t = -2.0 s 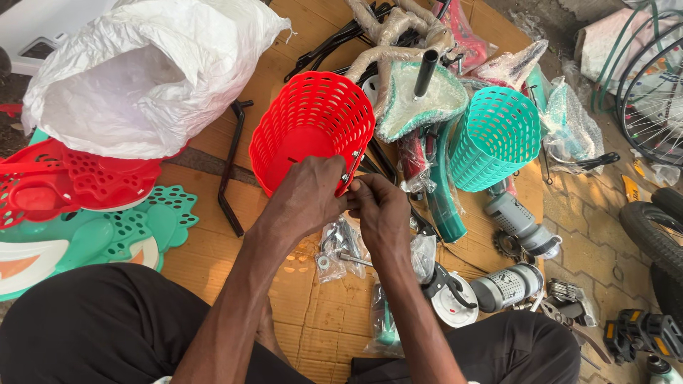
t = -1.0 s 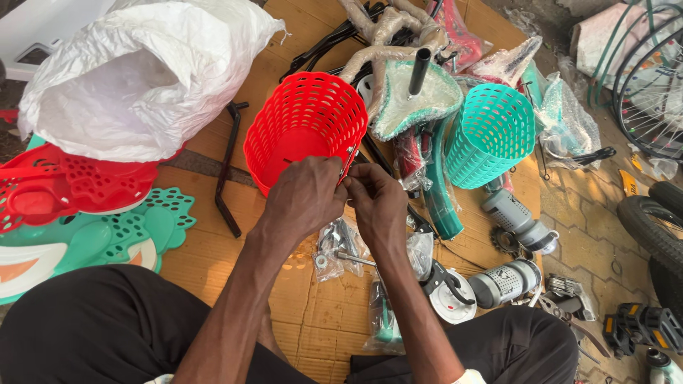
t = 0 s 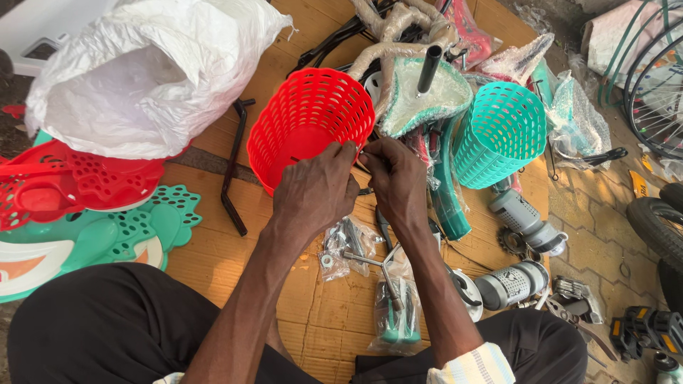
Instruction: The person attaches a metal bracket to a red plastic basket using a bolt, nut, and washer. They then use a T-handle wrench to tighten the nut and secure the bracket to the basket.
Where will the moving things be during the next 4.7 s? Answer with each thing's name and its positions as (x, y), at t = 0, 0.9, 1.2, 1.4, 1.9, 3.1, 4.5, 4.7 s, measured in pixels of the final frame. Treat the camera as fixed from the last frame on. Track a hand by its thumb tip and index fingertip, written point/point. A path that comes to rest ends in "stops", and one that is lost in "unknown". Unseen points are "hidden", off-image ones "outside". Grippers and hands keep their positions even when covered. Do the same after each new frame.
red plastic basket: (311, 128) (309, 127) (307, 127) (309, 128) (316, 133) (307, 134) (322, 148) (323, 148)
silver metal plate with bolts: (356, 157) (356, 160) (346, 162) (347, 165) (357, 169) (339, 150) (364, 144) (359, 150)
left hand: (347, 179)/(342, 155) (351, 181)/(343, 154) (346, 181)/(343, 151) (353, 180)/(348, 166) (353, 172)/(352, 168) (337, 144)/(339, 139) (282, 129)/(266, 125) (269, 160)/(284, 132)
right hand: (362, 156)/(365, 156) (365, 161)/(361, 156) (360, 161)/(361, 147) (357, 163)/(368, 139) (370, 167)/(368, 150) (366, 158)/(373, 136) (376, 163)/(376, 158) (371, 165)/(371, 162)

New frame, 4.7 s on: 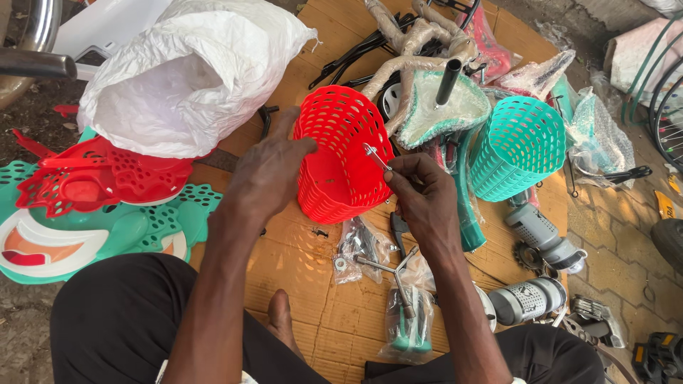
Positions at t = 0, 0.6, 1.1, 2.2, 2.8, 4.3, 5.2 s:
red plastic basket: (343, 155) (345, 158) (350, 157) (356, 156) (357, 156) (290, 98) (301, 111)
silver metal plate with bolts: (377, 158) (375, 162) (356, 175) (355, 180) hidden hidden hidden
black metal ring bracket: (379, 188) (379, 188) (379, 188) (379, 188) (379, 188) (379, 188) (363, 163)
left hand: (290, 164)/(305, 138) (312, 187)/(325, 156) (303, 178)/(331, 157) (324, 184)/(348, 178) (316, 184)/(344, 175) (277, 129)/(277, 76) (317, 151)/(317, 114)
right hand: (389, 173)/(389, 169) (391, 173)/(391, 171) (375, 181)/(375, 180) (378, 183)/(371, 181) (377, 200)/(370, 187) (403, 175)/(400, 169) (391, 190)/(399, 187)

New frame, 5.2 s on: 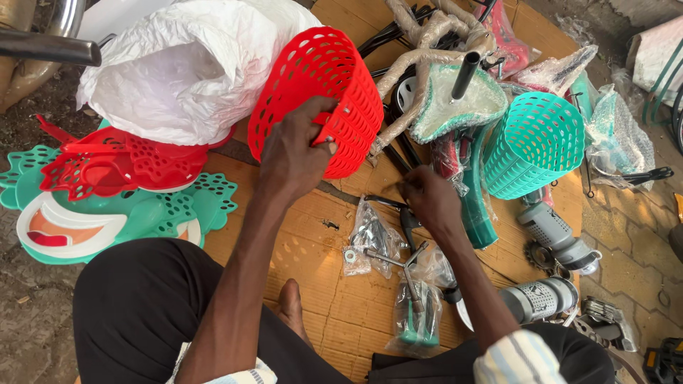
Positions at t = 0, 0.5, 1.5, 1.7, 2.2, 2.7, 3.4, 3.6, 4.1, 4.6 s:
red plastic basket: (316, 102) (318, 101) (321, 111) (322, 111) (321, 113) (324, 114) stops
black metal ring bracket: (381, 156) (371, 141) (362, 137) (359, 135) (376, 150) (383, 155) (371, 137) stops
small silver nut: hidden hidden hidden hidden hidden (402, 127) hidden hidden hidden (372, 137)
left hand: (331, 143)/(332, 105) (341, 149)/(344, 106) (348, 141)/(341, 134) (346, 142)/(333, 147) (351, 142)/(338, 146) (358, 147)/(351, 150) (366, 147)/(357, 149) stops
right hand: (402, 185)/(411, 182) (389, 146)/(384, 135) (371, 143)/(368, 136) (367, 146)/(364, 139) (410, 168)/(408, 148) (402, 133)/(402, 124) (374, 141)/(376, 135) stops

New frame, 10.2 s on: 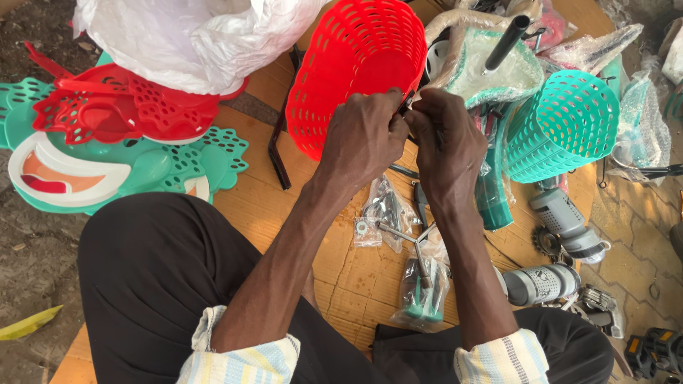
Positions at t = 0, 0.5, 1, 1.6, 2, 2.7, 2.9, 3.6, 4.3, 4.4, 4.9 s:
red plastic basket: (356, 75) (359, 77) (358, 76) (360, 78) (358, 74) (354, 71) (354, 70) (341, 61) (323, 94) (318, 102) (341, 108)
black metal ring bracket: (408, 106) hidden hidden hidden hidden hidden hidden (379, 87) (382, 81) (370, 75) (381, 100)
small silver nut: (413, 100) hidden hidden hidden hidden hidden hidden (360, 63) (353, 77) (340, 80) (354, 100)
small silver nut: hidden hidden hidden hidden hidden hidden hidden hidden (394, 154) (393, 139) (372, 127)
left hand: (399, 117)/(391, 118) (401, 120)/(393, 117) (400, 119)/(394, 115) (403, 122)/(395, 117) (400, 118)/(393, 117) (395, 116)/(394, 110) (391, 115)/(388, 109) (350, 79)/(353, 74) (356, 96)/(354, 87) (357, 98)/(353, 85) (364, 118)/(365, 93)
right hand: (413, 112)/(422, 104) (413, 109)/(417, 104) (412, 114)/(420, 105) (413, 111)/(422, 106) (414, 114)/(420, 106) (407, 107)/(414, 98) (408, 112)/(407, 103) (416, 185)/(422, 188) (402, 162)/(404, 150) (394, 152)/(397, 137) (375, 134)/(376, 124)

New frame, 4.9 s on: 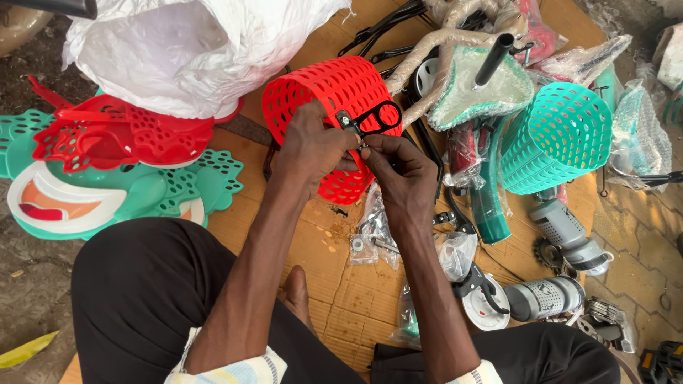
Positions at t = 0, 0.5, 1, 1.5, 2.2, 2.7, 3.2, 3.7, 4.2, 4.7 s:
red plastic basket: (332, 128) (339, 116) (337, 117) (340, 115) (341, 123) (342, 123) (344, 122) (342, 125) (333, 137) (337, 133)
black metal ring bracket: (371, 119) (379, 120) (379, 122) (382, 124) (385, 129) (385, 129) (386, 130) (377, 118) (360, 117) (390, 133)
three-way metal socket wrench: (399, 252) (399, 252) (399, 252) (399, 252) (399, 252) (399, 252) (399, 252) (399, 252) (420, 250) (483, 169)
small silver nut: (345, 121) (351, 117) (352, 119) (356, 120) (359, 123) (360, 124) (361, 125) hidden hidden hidden
small silver nut: (363, 146) (366, 147) (367, 145) hidden hidden hidden hidden (359, 143) (337, 137) hidden
left hand: (354, 138)/(355, 113) (358, 135)/(361, 115) (356, 135)/(360, 117) (358, 135)/(361, 122) (362, 135)/(367, 122) (364, 137)/(370, 124) (365, 140)/(370, 124) (349, 87)/(345, 118) (327, 67)/(321, 124) (379, 120)/(357, 130)
right hand: (367, 152)/(367, 142) (372, 153)/(371, 143) (368, 153)/(372, 151) (372, 152)/(375, 152) (374, 155)/(375, 157) (374, 156)/(377, 152) (374, 159)/(377, 157) (398, 205)/(404, 202) (418, 248)/(420, 246) (458, 167)/(461, 149)

